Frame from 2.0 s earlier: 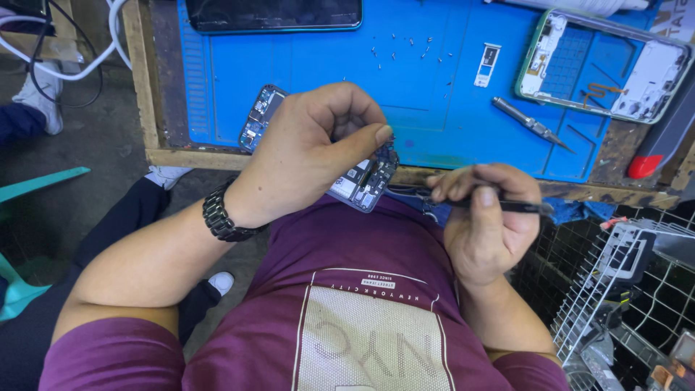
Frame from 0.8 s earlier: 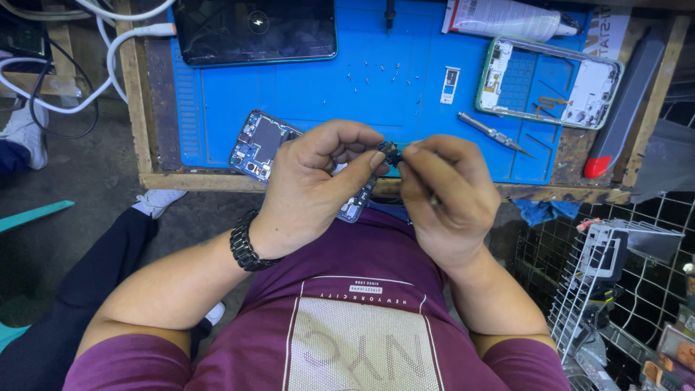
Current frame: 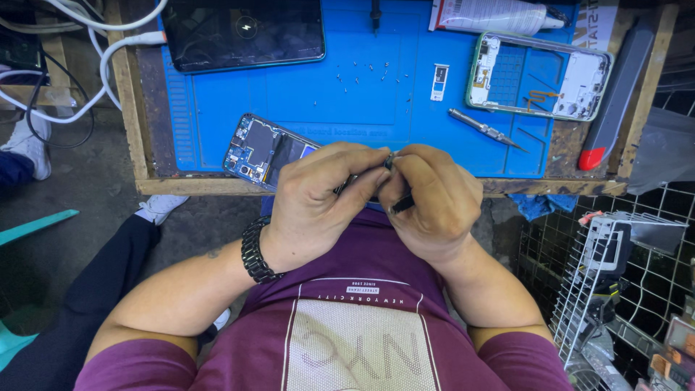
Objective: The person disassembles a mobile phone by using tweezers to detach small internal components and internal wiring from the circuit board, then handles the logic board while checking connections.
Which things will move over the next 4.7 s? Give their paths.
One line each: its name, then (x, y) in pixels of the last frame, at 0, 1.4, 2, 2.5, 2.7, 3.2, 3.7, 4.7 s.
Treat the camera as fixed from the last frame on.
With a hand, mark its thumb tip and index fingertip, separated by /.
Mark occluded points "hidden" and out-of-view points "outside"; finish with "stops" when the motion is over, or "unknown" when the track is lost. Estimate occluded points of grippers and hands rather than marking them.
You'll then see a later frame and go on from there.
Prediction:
black curved tweezers: (403, 203) (441, 158) (484, 168) (491, 172) (481, 176) (467, 173) (464, 182) (456, 198)
left hand: (381, 175)/(385, 153) (376, 155)/(383, 146) (380, 158)/(384, 146) (383, 155)/(387, 143) stops
right hand: (396, 160)/(397, 157) (411, 154)/(409, 155) (457, 148)/(446, 134) (476, 178)/(495, 160) (463, 178)/(479, 164) (451, 177)/(469, 162) (446, 182)/(465, 169) (434, 188)/(455, 185)

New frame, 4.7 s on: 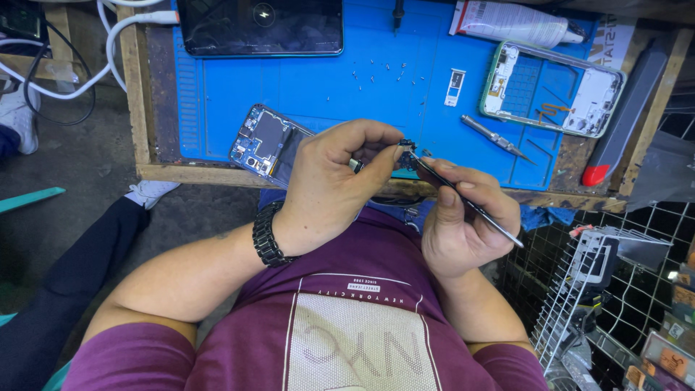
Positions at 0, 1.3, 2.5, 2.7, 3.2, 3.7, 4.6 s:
black curved tweezers: (467, 201) (465, 195) (471, 179) (470, 179) (470, 177) (470, 177) (479, 159)
small blue circuit board: (407, 155) (406, 155) (402, 159) (402, 159) (402, 161) (404, 166) (355, 119)
left hand: (397, 150)/(399, 139) (395, 154)/(398, 140) (395, 170)/(401, 144) (395, 169)/(401, 143) (395, 171)/(400, 147) (395, 173)/(402, 150) (346, 126)/(353, 105)
right hand: (446, 190)/(467, 188) (444, 185)/(467, 181) (455, 178)/(471, 171) (455, 178)/(470, 170) (456, 177)/(470, 169) (459, 179)/(469, 171) (471, 157)/(480, 148)

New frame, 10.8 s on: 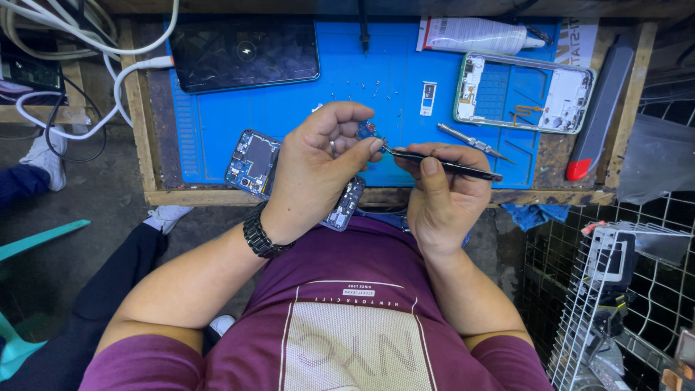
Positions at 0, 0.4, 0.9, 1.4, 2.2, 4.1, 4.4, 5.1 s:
opened phone with exposed internals: (261, 166) (261, 166) (261, 166) (261, 166) (261, 166) (261, 166) (261, 166) (325, 183)
black curved tweezers: (444, 165) (443, 165) (457, 164) (429, 146) (428, 141) (430, 167) (441, 173) hidden
left hand: (375, 143)/(370, 117) (376, 143)/(371, 116) (373, 142)/(366, 116) (373, 144)/(368, 118) (370, 145)/(368, 124) outside outside (320, 215)/(332, 162)
right hand: (429, 161)/(442, 150) (426, 163)/(439, 151) (439, 156)/(437, 143) (396, 146)/(391, 143) (392, 143)/(391, 143) (402, 154)/(402, 148) (412, 159)/(405, 150) (566, 232)/(557, 210)

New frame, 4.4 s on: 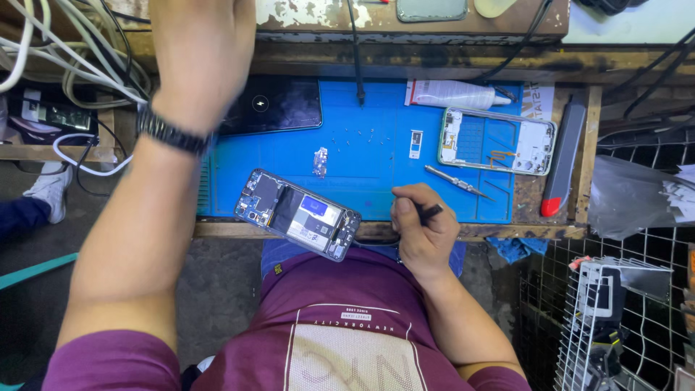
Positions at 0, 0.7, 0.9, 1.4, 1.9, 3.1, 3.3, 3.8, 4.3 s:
opened phone with exposed internals: (298, 215) (323, 217) (325, 210) (312, 218) (310, 209) (304, 212) (305, 212) (317, 212) (319, 209)
black curved tweezers: (427, 213) hidden hidden hidden (440, 202) (437, 197) stops
small blue circuit board: (320, 163) (320, 163) (320, 163) (320, 163) (320, 163) (297, 157) (298, 164) (368, 169) (374, 179)
left hand: (245, 3)/(233, 6) (317, 246)/(331, 200) (318, 244)/(330, 197) (306, 251)/(319, 205) (307, 248)/(319, 199) (305, 232)/(305, 194) (309, 234)/(311, 192) (319, 250)/(340, 197) (326, 245)/(339, 192)
right hand: (401, 199)/(396, 191) (534, 269)/(526, 249) (534, 264)/(532, 243) (511, 222)/(524, 204) (453, 207)/(461, 186) (325, 175)/(333, 165) (333, 175)/(338, 168) (391, 183)/(398, 180) (391, 197)/(398, 189)

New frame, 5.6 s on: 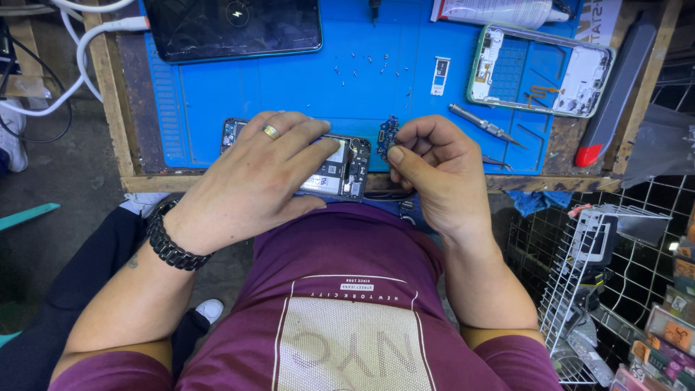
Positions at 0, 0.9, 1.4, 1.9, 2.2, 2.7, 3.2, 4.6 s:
opened phone with exposed internals: (313, 165) (258, 153) (258, 153) (258, 153) (258, 153) (258, 153) (305, 161) (348, 169)
small blue circuit board: (387, 138) (378, 147) (379, 147) (379, 150) (378, 151) (374, 157) (399, 157) (388, 142)
left hand: (320, 207)/(334, 143) (359, 186)/(365, 156) (362, 177)/(366, 163) (360, 180)/(364, 167) (360, 180)/(364, 167) (361, 180)/(366, 139) (312, 204)/(332, 147) (364, 200)/(357, 125)
right hand: (394, 151)/(399, 136) (387, 162)/(392, 149) (383, 167)/(389, 150) (385, 169)/(392, 152) (384, 169)/(392, 153) (387, 171)/(392, 154) (405, 173)/(416, 157) (396, 164)/(404, 144)

